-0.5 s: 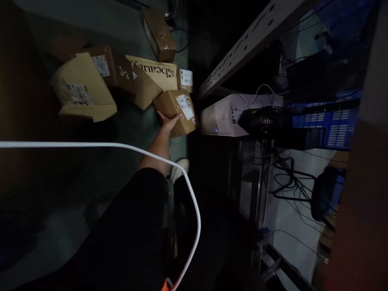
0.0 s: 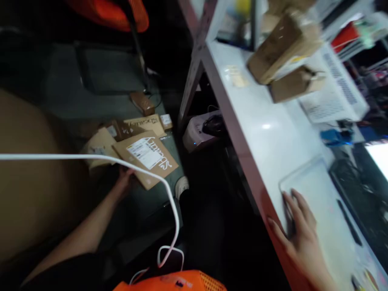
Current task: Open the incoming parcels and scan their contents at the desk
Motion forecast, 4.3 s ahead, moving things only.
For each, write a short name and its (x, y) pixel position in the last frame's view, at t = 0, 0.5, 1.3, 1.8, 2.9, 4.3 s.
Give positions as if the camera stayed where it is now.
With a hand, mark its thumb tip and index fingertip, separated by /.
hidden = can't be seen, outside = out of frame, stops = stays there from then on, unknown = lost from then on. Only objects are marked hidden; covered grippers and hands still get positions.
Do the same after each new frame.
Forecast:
brown Sbeauty cardboard parcel: hidden hidden outside outside (356, 215) (340, 210)
right hand: (271, 216)/(282, 192) outside outside outside outside outside

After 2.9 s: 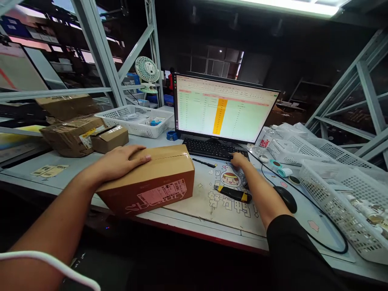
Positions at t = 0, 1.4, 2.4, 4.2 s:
brown Sbeauty cardboard parcel: (149, 179) (152, 181) (151, 181) (160, 178)
yellow and black utility knife: (233, 193) (221, 173) (223, 175) (234, 181)
left hand: (151, 156)/(145, 149) (141, 151)/(141, 149) (139, 152)/(138, 150) (162, 154)/(154, 148)
right hand: (226, 161)/(228, 157) (203, 163)/(201, 164) (199, 158)/(201, 165) (204, 157)/(207, 164)

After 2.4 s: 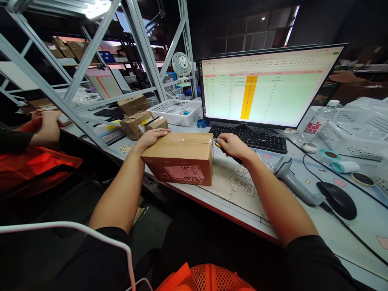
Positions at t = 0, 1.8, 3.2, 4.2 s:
brown Sbeauty cardboard parcel: (179, 158) (186, 157) (183, 163) (187, 157)
yellow and black utility knife: (229, 151) (238, 156) (153, 128) (249, 170)
left hand: (169, 133)/(170, 133) (186, 135)/(182, 132) (191, 159)/(188, 149) (183, 141)/(187, 130)
right hand: (218, 140)/(220, 147) (223, 140)/(226, 146) (160, 136)/(164, 136) (248, 170)/(248, 173)

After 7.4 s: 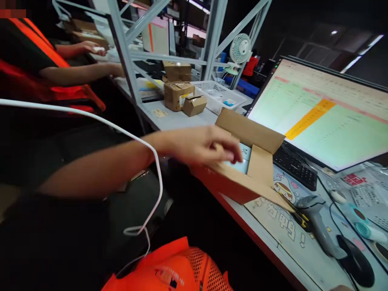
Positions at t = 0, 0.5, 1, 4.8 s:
left hand: (233, 160)/(236, 167) (232, 110)/(220, 135) (182, 100)/(195, 121) unknown

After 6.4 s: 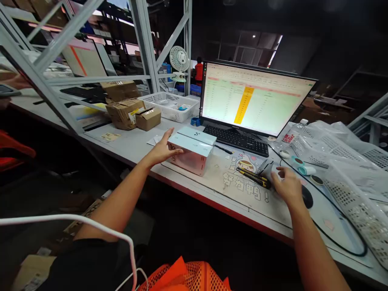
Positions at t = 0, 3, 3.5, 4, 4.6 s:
grey barcode scanner: (269, 171) (263, 166) stops
light blue and pink product box: (198, 137) (198, 137) (198, 149) (206, 159) (219, 174)
right hand: (270, 172)/(274, 171) (260, 169)/(265, 169) stops

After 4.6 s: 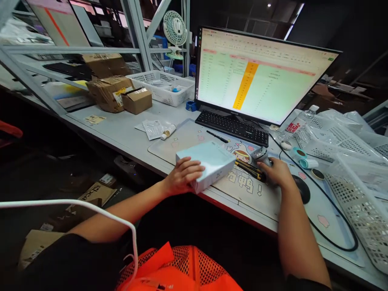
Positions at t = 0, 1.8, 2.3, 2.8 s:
grey barcode scanner: (262, 157) (258, 159) (266, 167) (266, 167)
right hand: (258, 162)/(264, 162) (252, 164)/(258, 163) (284, 168)/(291, 162) (292, 180)/(292, 173)

